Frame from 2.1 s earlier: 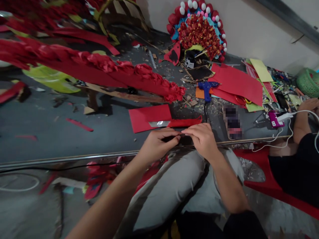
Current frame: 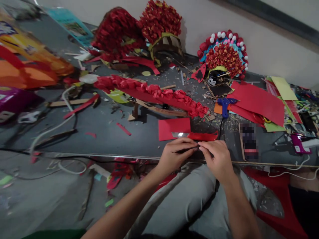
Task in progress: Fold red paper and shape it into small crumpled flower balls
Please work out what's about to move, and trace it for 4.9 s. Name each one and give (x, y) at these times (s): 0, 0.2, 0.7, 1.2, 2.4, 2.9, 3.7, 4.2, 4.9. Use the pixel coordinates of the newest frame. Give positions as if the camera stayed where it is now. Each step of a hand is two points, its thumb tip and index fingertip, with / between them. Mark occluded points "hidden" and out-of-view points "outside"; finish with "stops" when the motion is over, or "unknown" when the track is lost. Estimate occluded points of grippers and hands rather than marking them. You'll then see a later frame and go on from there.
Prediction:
red paper sheet: (174, 128) (174, 128) (174, 128) (174, 128) (174, 128) (174, 128) (163, 139) (171, 159) (188, 162)
red-handled knife: (195, 136) (195, 136) (195, 136) (195, 136) (194, 135) (196, 130) (200, 124) (202, 126) (202, 126)
left hand: (196, 149)/(198, 147) (198, 152)/(199, 153) (200, 150)/(198, 153) (200, 149)/(201, 150) (189, 161)/(192, 161) (160, 159)/(159, 149) (164, 150)/(155, 131) (168, 174)/(163, 147) (176, 164)/(186, 149)
right hand: (202, 148)/(196, 145) (205, 151)/(200, 149) (204, 149)/(200, 148) (206, 148)/(202, 148) (203, 138)/(200, 132) (205, 134)/(203, 125) (205, 128)/(204, 122) unknown

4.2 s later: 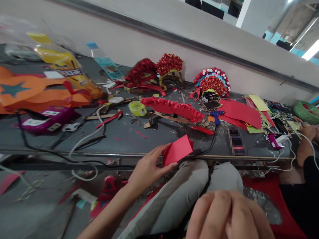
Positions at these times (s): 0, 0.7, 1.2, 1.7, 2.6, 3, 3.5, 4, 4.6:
red paper sheet: (178, 151) (192, 149) (194, 143) (194, 144) (192, 146) (192, 139) (200, 130) (201, 134) (203, 132)
red fan headdress with cardboard frame: (173, 110) (173, 110) (172, 109) (172, 105) (174, 86) (177, 92) (174, 107) (172, 113) (175, 108)
left hand: (176, 161)/(170, 145) (183, 150)/(188, 145) (176, 119)/(173, 121) (174, 115)/(173, 117) (177, 94)/(175, 97) (177, 100)/(179, 101) (200, 121)/(202, 126) (176, 135)/(180, 134) (171, 124)/(177, 123)

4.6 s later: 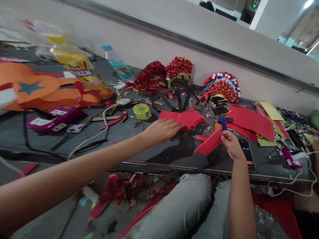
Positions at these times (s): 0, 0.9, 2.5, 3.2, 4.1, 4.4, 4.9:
red paper sheet: (210, 143) (207, 139) (210, 130) (211, 127) (207, 119) (216, 125) (210, 123)
red fan headdress with cardboard frame: (181, 115) (179, 83) (161, 84) stops
left hand: (175, 131)/(182, 131) (171, 65)/(172, 75) (171, 77)/(175, 78) (208, 135)/(208, 121) (196, 114)/(207, 123) (201, 128)/(211, 128) (202, 124)/(203, 121)
right hand: (220, 136)/(220, 136) (218, 134)/(217, 133) (220, 128)/(220, 127) (211, 133)/(210, 130) (209, 132)/(214, 126) (208, 133)/(212, 126) (217, 130)/(221, 126)

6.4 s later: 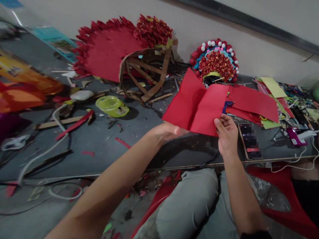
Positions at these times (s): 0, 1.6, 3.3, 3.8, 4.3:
red paper sheet: (197, 106) (188, 102) (180, 118) (160, 113) (174, 121)
left hand: (188, 112)/(194, 110) (179, 103)/(181, 99) unknown
right hand: (215, 119)/(220, 116) (208, 127)/(209, 135) (229, 127)/(228, 117) (226, 128)/(226, 120) (242, 106)/(243, 107)

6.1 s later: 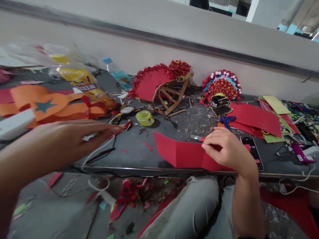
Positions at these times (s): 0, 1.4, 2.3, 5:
red paper sheet: (189, 154) (156, 167) (173, 165) hidden
left hand: (120, 135)/(125, 136) (109, 153)/(119, 151) (173, 153)/(174, 158) unknown
right hand: (200, 147)/(200, 154) (206, 146)/(207, 154) (200, 139)/(199, 145) unknown

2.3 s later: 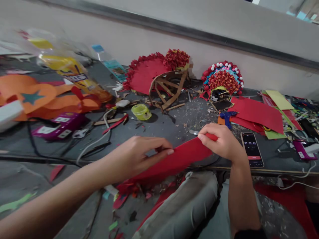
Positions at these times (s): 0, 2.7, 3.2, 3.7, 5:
red paper sheet: (169, 163) hidden (155, 138) (185, 110) (199, 122)

